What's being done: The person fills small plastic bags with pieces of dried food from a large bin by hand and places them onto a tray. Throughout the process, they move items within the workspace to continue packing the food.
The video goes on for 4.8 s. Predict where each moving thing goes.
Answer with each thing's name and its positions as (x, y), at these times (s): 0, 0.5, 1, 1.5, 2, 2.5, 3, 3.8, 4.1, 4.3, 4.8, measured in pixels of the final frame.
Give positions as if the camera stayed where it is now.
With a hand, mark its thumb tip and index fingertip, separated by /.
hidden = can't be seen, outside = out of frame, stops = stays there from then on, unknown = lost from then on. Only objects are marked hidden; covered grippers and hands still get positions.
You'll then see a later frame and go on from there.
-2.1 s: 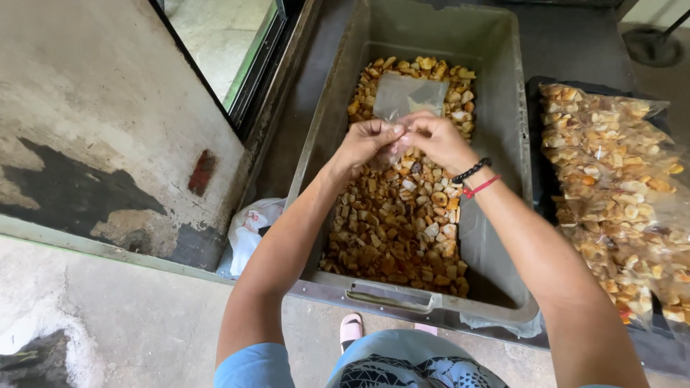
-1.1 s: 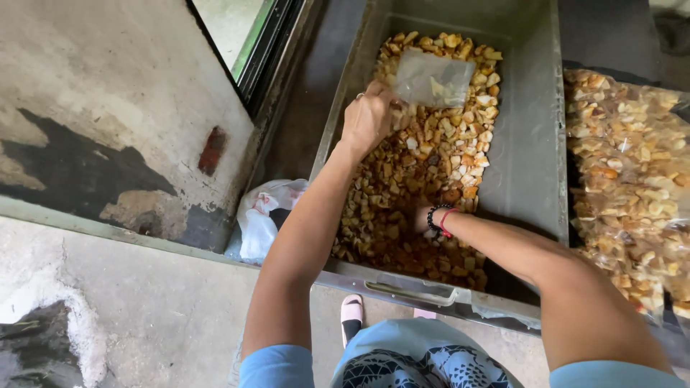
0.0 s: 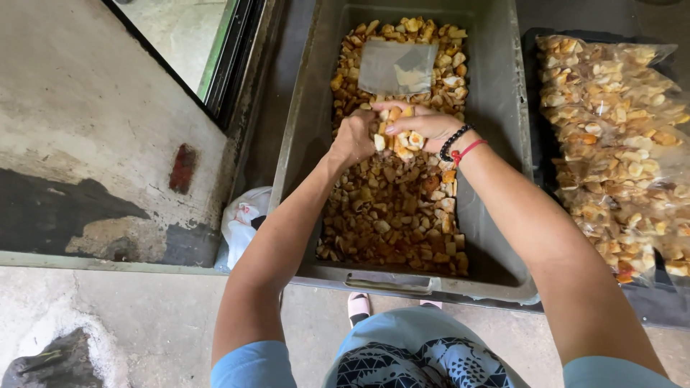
small clear plastic bag: (379, 153) (379, 156) (378, 154) (374, 160) (362, 128) (361, 133) (380, 157) (369, 125) (370, 109) (338, 76) (349, 76)
handful of dried food pieces: (400, 131) (394, 136) (377, 129) hidden hidden hidden hidden hidden hidden hidden hidden
left hand: (388, 147)/(375, 123) (377, 148)/(371, 130) (380, 141)/(368, 123) (378, 145)/(370, 125) (364, 126)/(354, 96) (357, 133)/(359, 108) (377, 152)/(371, 120) (369, 125)/(359, 80) (383, 143)/(376, 106) (363, 99)/(347, 76) (368, 109)/(337, 65)
right hand: (388, 130)/(371, 107) (383, 109)/(378, 111) (385, 130)/(375, 112) (392, 145)/(382, 141) (394, 235)/(390, 230) (382, 169)/(369, 155) (376, 135)/(374, 119) (379, 100)/(388, 106) (403, 80)/(399, 73) (383, 154)/(390, 154) (392, 201)/(386, 200)

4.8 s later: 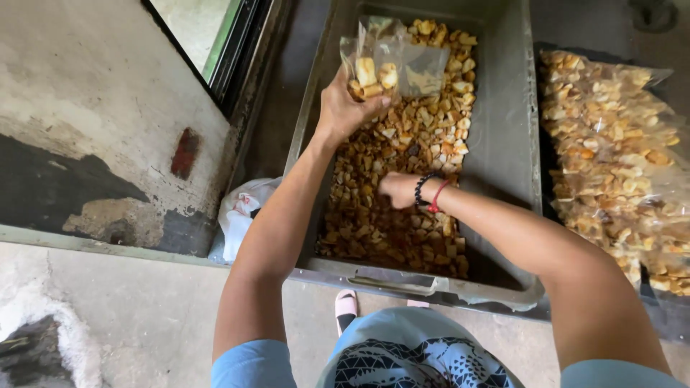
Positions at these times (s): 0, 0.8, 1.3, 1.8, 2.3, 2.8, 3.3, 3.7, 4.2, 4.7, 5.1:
small clear plastic bag: (371, 67) (405, 80) (436, 90) outside (647, 126) hidden hidden hidden hidden hidden hidden
small clear plastic bag: hidden hidden hidden hidden hidden hidden hidden hidden (421, 55) (416, 93) (414, 102)
left hand: (388, 102)/(359, 54) (409, 123)/(387, 61) (417, 130)/(408, 73) (383, 131)/(384, 98) (353, 131)/(350, 110) (365, 69)/(362, 37) (340, 83)/(342, 56) (351, 91)/(350, 64) (368, 82)/(341, 45) (389, 77)/(391, 80) (391, 78)/(388, 85)
right hand: (398, 198)/(392, 197) (425, 60)/(420, 26) (468, 64)/(471, 65) outside (658, 144)/(649, 144) (641, 51)/(642, 43) (411, 82)/(408, 76) (408, 77)/(413, 74) (424, 30)/(430, 24) (442, 52)/(441, 46) (451, 49)/(451, 43)

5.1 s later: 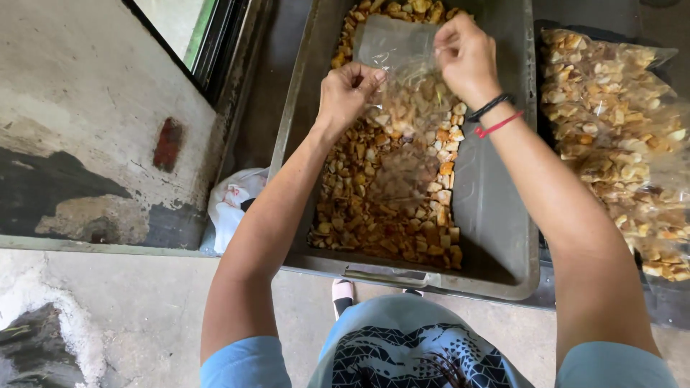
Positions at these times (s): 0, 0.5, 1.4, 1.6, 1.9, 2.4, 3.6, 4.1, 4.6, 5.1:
small clear plastic bag: (404, 99) (359, 87) (357, 103) (356, 101) (349, 112) (388, 126) (351, 111) (347, 111) (374, 143) (377, 127)
left hand: (381, 74)/(377, 81) (349, 72)/(349, 72) (351, 98)/(354, 87) (351, 103)/(345, 88) (337, 106)/(329, 99) (381, 119)/(376, 96) (356, 96)/(344, 61) (355, 105)/(350, 80) (375, 141)/(379, 112) (375, 136)/(384, 100)
right hand: (443, 44)/(442, 38) (377, 78)/(373, 76) (367, 150)/(368, 120) (366, 150)/(360, 125) (371, 146)/(363, 125) (384, 101)/(378, 98) (352, 165)/(349, 137) (361, 184)/(346, 167) (383, 120)/(384, 102) (392, 108)/(380, 92)

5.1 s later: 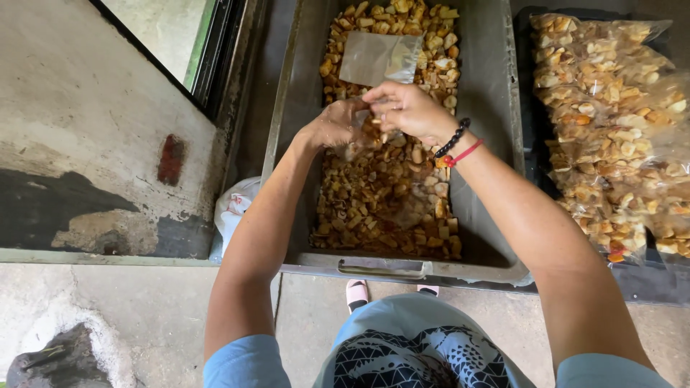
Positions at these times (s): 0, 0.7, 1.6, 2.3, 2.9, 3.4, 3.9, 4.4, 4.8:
small clear plastic bag: (369, 135) (377, 118) (392, 93) (395, 109) (375, 89) (394, 97) (644, 40) (606, 46) hidden
left hand: (367, 143)/(374, 108) (338, 92)/(346, 63) (400, 130)/(387, 95) (403, 140)/(396, 104) (384, 103)/(379, 77) (380, 130)/(374, 89) (369, 125)/(365, 100) (348, 107)/(344, 82) (351, 93)/(348, 68)
right hand: (381, 115)/(368, 100) (388, 101)/(393, 104) (436, 57)/(421, 56) (402, 102)/(407, 86) (450, 55)/(449, 43) (414, 71)/(413, 72) (681, 16)/(682, 14) (615, 42)/(634, 29) (415, 106)/(414, 99)

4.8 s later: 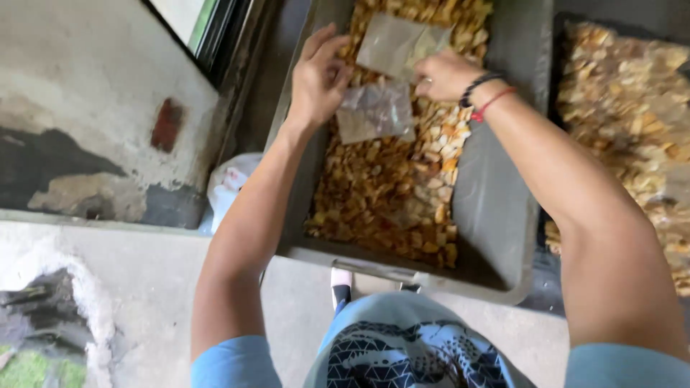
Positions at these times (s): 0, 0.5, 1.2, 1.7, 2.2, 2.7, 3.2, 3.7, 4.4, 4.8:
small clear plastic bag: (418, 203) (418, 203) (375, 76) (407, 44) (389, 50) (369, 93) (356, 103) (354, 98) (373, 113) (372, 130)
left hand: (348, 74)/(347, 45) (355, 88)/(359, 60) (358, 60)/(358, 51) (358, 72)/(360, 73) (332, 57)/(335, 59) (369, 71)/(367, 71) (354, 71)/(352, 67) (346, 79)/(353, 68) (378, 112)/(370, 98) (368, 120)/(378, 100)
right hand: (419, 95)/(419, 86) (420, 156)/(418, 150) (397, 73)/(401, 47) (456, 38)/(445, 44) (475, 46)/(463, 51) (379, 78)/(375, 80) (378, 174)/(392, 172) (377, 213)/(374, 203) (403, 112)/(396, 79) (400, 113)/(392, 85)

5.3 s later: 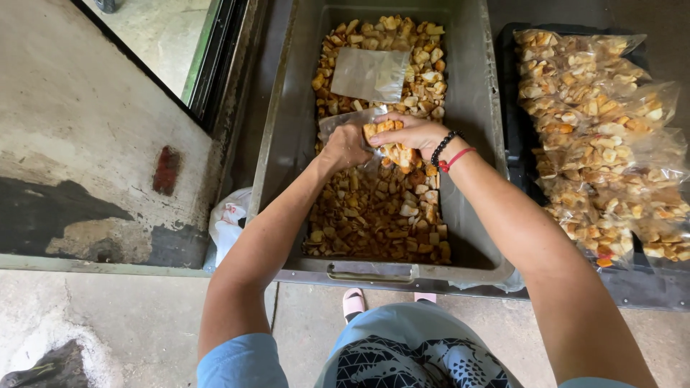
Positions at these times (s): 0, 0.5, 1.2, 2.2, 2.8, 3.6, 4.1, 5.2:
small clear plastic bag: (372, 162) (371, 165) (377, 163) (345, 136) (377, 162) (372, 143) (375, 120) (609, 39)
left hand: (371, 152)/(363, 139) (376, 147)/(367, 128) (383, 151)/(374, 128) (350, 122)/(335, 99) (383, 154)/(380, 123) (370, 143)/(364, 105) (356, 105)/(339, 68) (377, 142)/(378, 102)
right hand: (374, 141)/(373, 124) (377, 136)/(377, 136) (389, 95)/(381, 110) (397, 229)/(392, 228) (375, 137)/(375, 134) (388, 129)/(374, 121) (394, 101)/(388, 99) (650, 12)/(657, 18)

